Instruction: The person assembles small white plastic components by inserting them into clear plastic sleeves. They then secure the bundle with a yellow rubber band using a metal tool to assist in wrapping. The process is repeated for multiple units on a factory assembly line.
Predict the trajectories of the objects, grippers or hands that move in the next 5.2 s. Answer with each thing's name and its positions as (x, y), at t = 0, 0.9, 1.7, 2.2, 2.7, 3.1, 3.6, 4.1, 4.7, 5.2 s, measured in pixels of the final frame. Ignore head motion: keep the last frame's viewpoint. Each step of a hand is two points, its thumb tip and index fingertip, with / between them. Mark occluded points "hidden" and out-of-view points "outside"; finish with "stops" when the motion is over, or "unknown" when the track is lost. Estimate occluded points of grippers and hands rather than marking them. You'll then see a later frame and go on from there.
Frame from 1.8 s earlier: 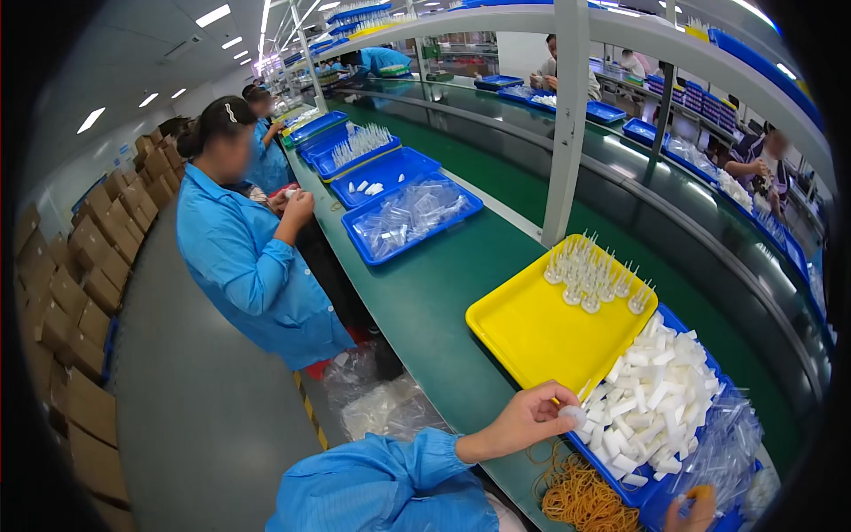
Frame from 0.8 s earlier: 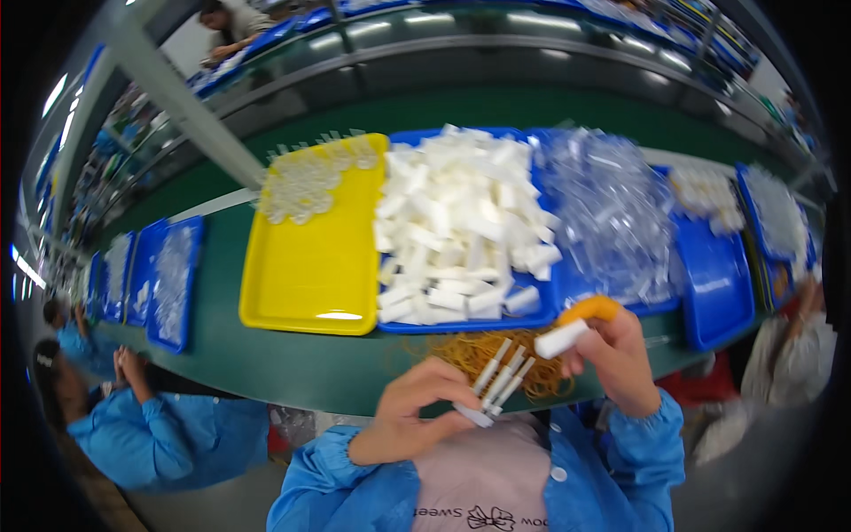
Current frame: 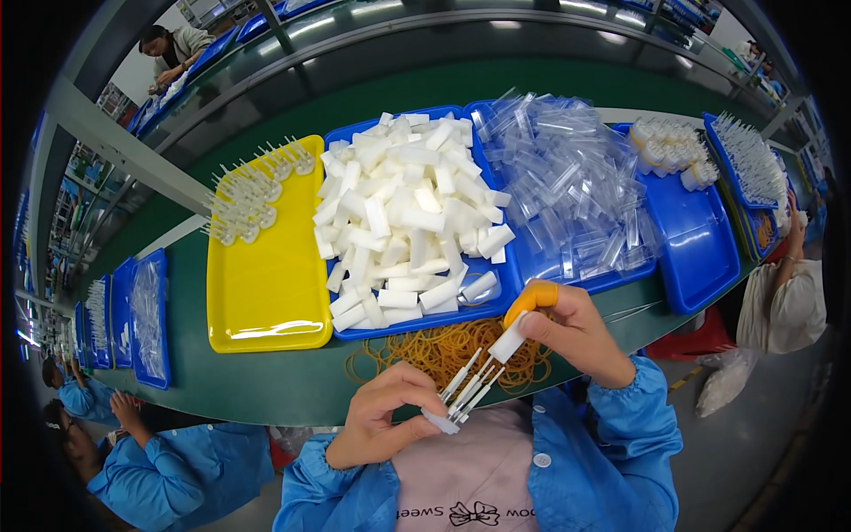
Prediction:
white pronged plastic holder: (456, 403) (448, 406) (423, 375) (451, 389) (449, 390) (454, 374) (461, 375) (467, 380) (427, 376) (438, 382)
white foam piece: (509, 340) (482, 378) (434, 363) (464, 385) (467, 391) hidden hidden hidden hidden hidden
white foam piece: (480, 286) (480, 286) (475, 285) (489, 323) (451, 381) (457, 361) (462, 363) (468, 365) hidden hidden
white foam piece: hidden hidden hidden hidden hidden (434, 295) (434, 295) (434, 295) (441, 293) (467, 296)
left hand: (443, 429)/(440, 409) (440, 423)/(438, 404) (416, 397)/(405, 372) (433, 410)/(436, 398) (440, 409)/(429, 374) (431, 389)/(435, 359) (435, 389)/(446, 365) (455, 398)/(449, 376) (414, 393)/(408, 370) (418, 402)/(415, 388)
right hand: (519, 322)/(514, 327) (489, 365)/(490, 356) (492, 286)/(491, 274) (503, 300)/(489, 293) (462, 367)/(463, 356) (473, 339)/(467, 336) unknown

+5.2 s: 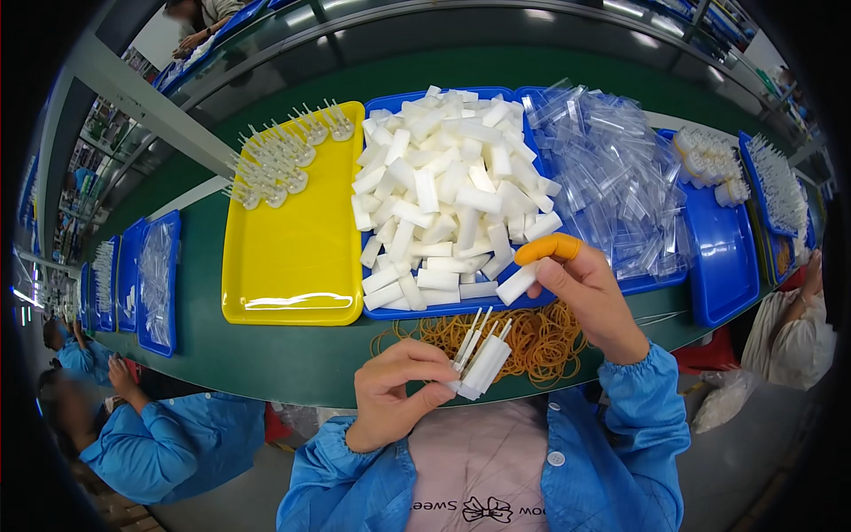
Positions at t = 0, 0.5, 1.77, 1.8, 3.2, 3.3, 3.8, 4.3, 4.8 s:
white pronged plastic holder: (475, 371) (479, 368) (462, 351) (465, 352) (469, 355) (466, 356) (477, 364) (483, 366) (484, 361)
white foam piece: (517, 283) (498, 323) hidden hidden hidden hidden hidden hidden hidden
white foam piece: hidden hidden (501, 260) (500, 261) (454, 337) (451, 339) hidden hidden hidden
white foam piece: hidden hidden hidden hidden hidden hidden (481, 282) (501, 289) (495, 309)
left hand: (452, 391)/(451, 376) (462, 390)/(463, 372) (445, 371)/(446, 355) (448, 372)/(449, 357) (456, 380)/(457, 361) (454, 379)/(456, 366) (452, 396)/(473, 389) (456, 412)/(482, 402) (467, 411)/(488, 401)
right hand: (540, 264)/(520, 260) (516, 308)/(500, 291) (499, 254)/(493, 230) (500, 251)/(493, 225) (463, 255)/(456, 233) (462, 257)/(455, 240) (497, 262)/(478, 246) (513, 265)/(492, 256) (502, 285)/(486, 275)

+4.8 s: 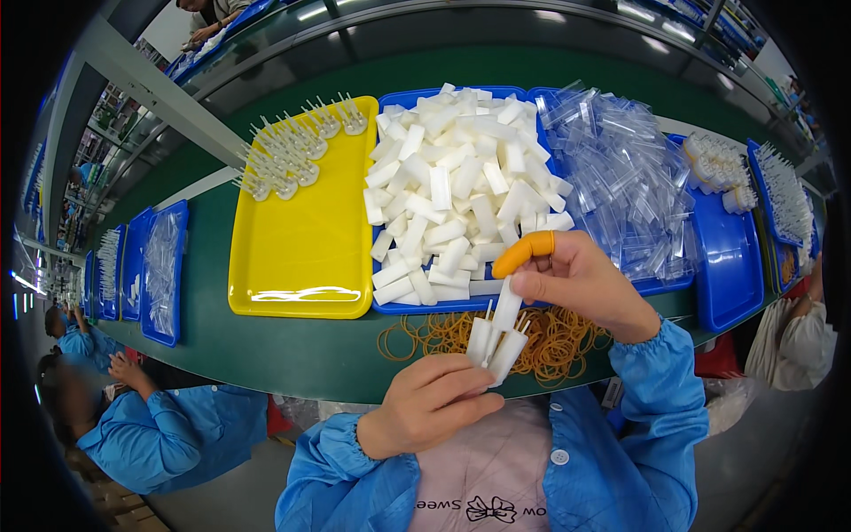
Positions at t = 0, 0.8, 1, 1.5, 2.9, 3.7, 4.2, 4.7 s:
white pronged plastic holder: (493, 358) (502, 368) (503, 374) (510, 391) (452, 334) (451, 330) (495, 348) (496, 350)
white foam piece: (507, 306) (507, 355) (509, 364) (507, 388) hidden hidden hidden hidden
clear plastic sleeve: hidden hidden hidden hidden hidden (594, 239) (565, 321) (551, 339)
left hand: (474, 408)/(496, 398) (484, 417)/(504, 415) (486, 415)/(515, 426) (490, 420)/(526, 437) (431, 344)/(429, 298) (434, 345)/(431, 298) (482, 374)/(481, 325) (478, 366)/(485, 329)
right hand: (515, 282)/(499, 271) (526, 341)/(529, 323) (525, 353)/(529, 338) (515, 373)/(533, 360) (588, 277)/(597, 259) (599, 253)/(602, 230) (575, 328)/(576, 288) (541, 350)/(560, 321)

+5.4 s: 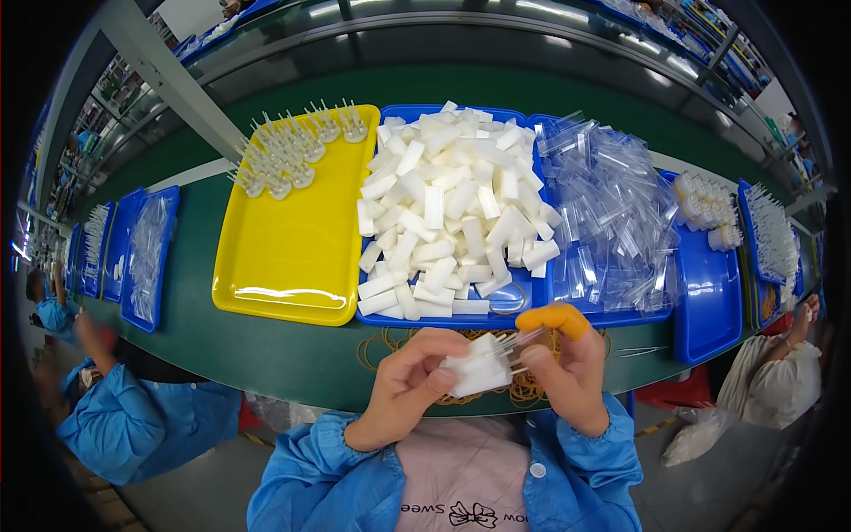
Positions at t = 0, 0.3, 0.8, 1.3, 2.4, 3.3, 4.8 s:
white pronged plastic holder: (476, 368) (466, 351) (477, 344) (475, 349) (480, 354) (479, 351) (486, 346)
clear plastic sleeve: (519, 344) (521, 342) (529, 332) (527, 345) (490, 367) hidden hidden
clear plastic sleeve: hidden hidden hidden hidden hidden (563, 325) (538, 346)
left hand: (451, 374)/(463, 350) (442, 366)/(450, 325) (451, 364)/(449, 320) (450, 370)/(448, 330) (463, 384)/(457, 335) (464, 385)/(454, 337) (470, 376)/(461, 329)
right hand: (519, 354)/(524, 327) (540, 337)/(544, 302) (552, 325)/(556, 304) (548, 343)/(558, 321) (556, 343)/(562, 311) (585, 331)/(583, 304) (551, 349)/(557, 316)

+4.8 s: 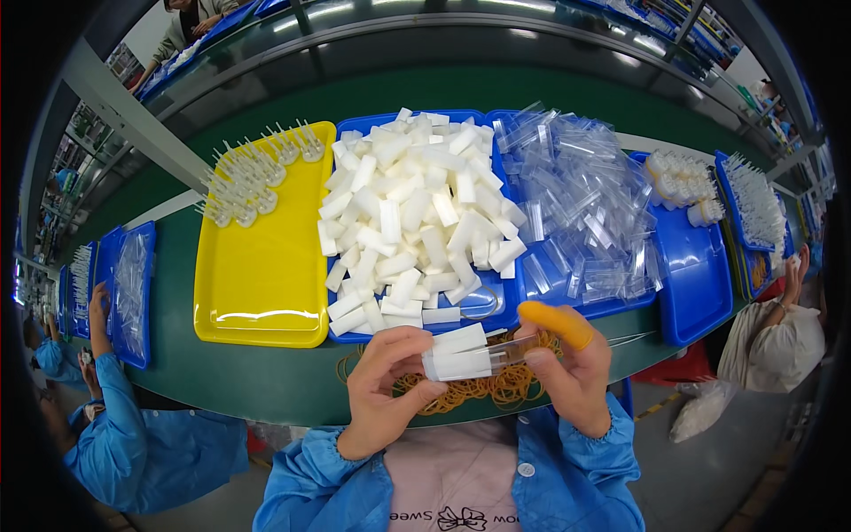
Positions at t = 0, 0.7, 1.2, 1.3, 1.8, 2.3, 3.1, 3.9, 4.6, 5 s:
white pronged plastic holder: (457, 355) (475, 378) (461, 357) (451, 354) (456, 355) (472, 364) (476, 363) (465, 359) (458, 354) (453, 356)
clear plastic sleeve: (509, 351) (497, 388) (476, 371) (464, 368) (469, 368) hidden hidden hidden hidden hidden
clear plastic sleeve: hidden hidden hidden hidden (557, 298) (535, 338) (519, 342) (499, 365) (470, 367) hidden
left hand: (446, 386)/(431, 340) (456, 411)/(448, 363) (441, 390)/(431, 344) (431, 387)/(418, 343) (436, 389)/(424, 332) (460, 400)/(448, 345) (465, 397)/(473, 352) (444, 389)/(439, 338) (435, 382)/(426, 330) (428, 385)/(421, 333)
right hand: (523, 353)/(526, 319) (505, 388)/(522, 370) (533, 332)/(541, 310) (548, 293)/(558, 267) (563, 305)/(562, 290) (544, 328)/(537, 316) (531, 329)/(528, 319) (520, 369)/(530, 346) (553, 296)/(551, 270) (537, 252)/(534, 219)

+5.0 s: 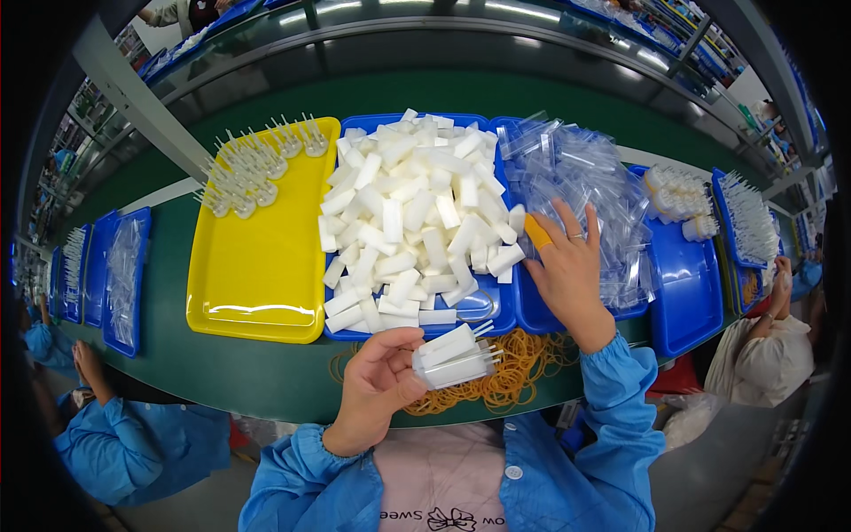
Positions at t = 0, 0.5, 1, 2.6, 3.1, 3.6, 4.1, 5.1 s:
white pronged plastic holder: (449, 358) (447, 360) (466, 370) (485, 372) (468, 355) (470, 372) (484, 380) hidden
clear plastic sleeve: hidden (576, 291) (547, 343) (533, 371) (532, 356) (533, 370) (500, 392) hidden
left hand: (424, 385)/(417, 333) (422, 385)/(415, 333) (447, 401)/(447, 351) (463, 400)/(480, 366) (451, 392)/(444, 352) (453, 412)/(438, 365) (466, 418)/(455, 371) unknown
right hand: (534, 259)/(532, 226) (568, 302)/(571, 279) (544, 357)/(549, 318) (534, 387)/(556, 341) (542, 369)/(546, 340) (544, 381)/(555, 362) (512, 399)/(522, 375) (537, 286)/(541, 270)

